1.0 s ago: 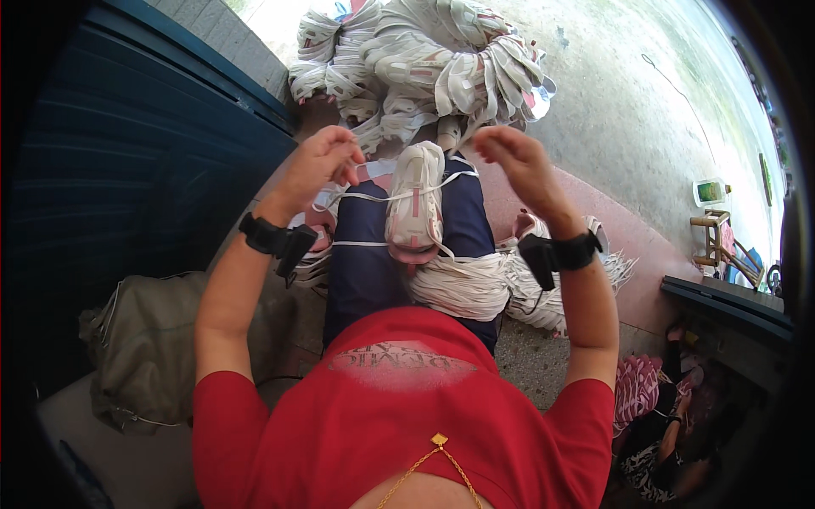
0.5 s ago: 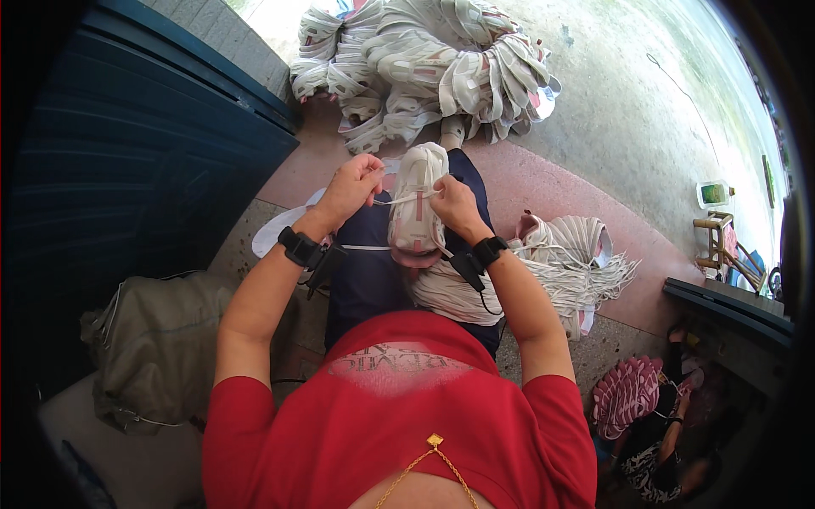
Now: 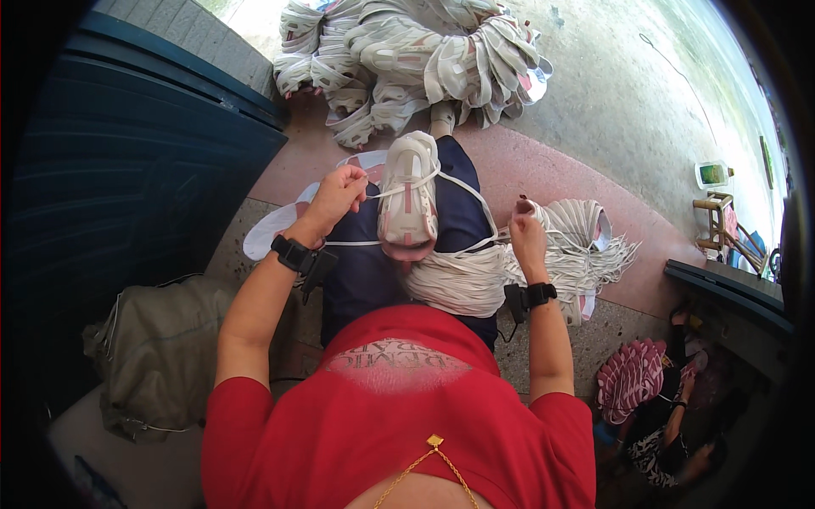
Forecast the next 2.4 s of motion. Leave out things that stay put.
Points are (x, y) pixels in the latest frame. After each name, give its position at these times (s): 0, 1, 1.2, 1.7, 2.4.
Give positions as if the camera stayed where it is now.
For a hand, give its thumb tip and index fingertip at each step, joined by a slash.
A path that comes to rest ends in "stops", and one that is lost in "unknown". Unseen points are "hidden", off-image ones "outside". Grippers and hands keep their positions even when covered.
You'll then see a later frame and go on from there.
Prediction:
left hand: (369, 179)/(370, 181) (388, 191)/(386, 193) (387, 192)/(384, 193) (373, 182)/(370, 182) (417, 179)/(420, 182)
right hand: (507, 223)/(511, 223) (417, 165)/(423, 180) (436, 156)/(434, 168) (772, 239)/(772, 237) (436, 189)/(437, 192)

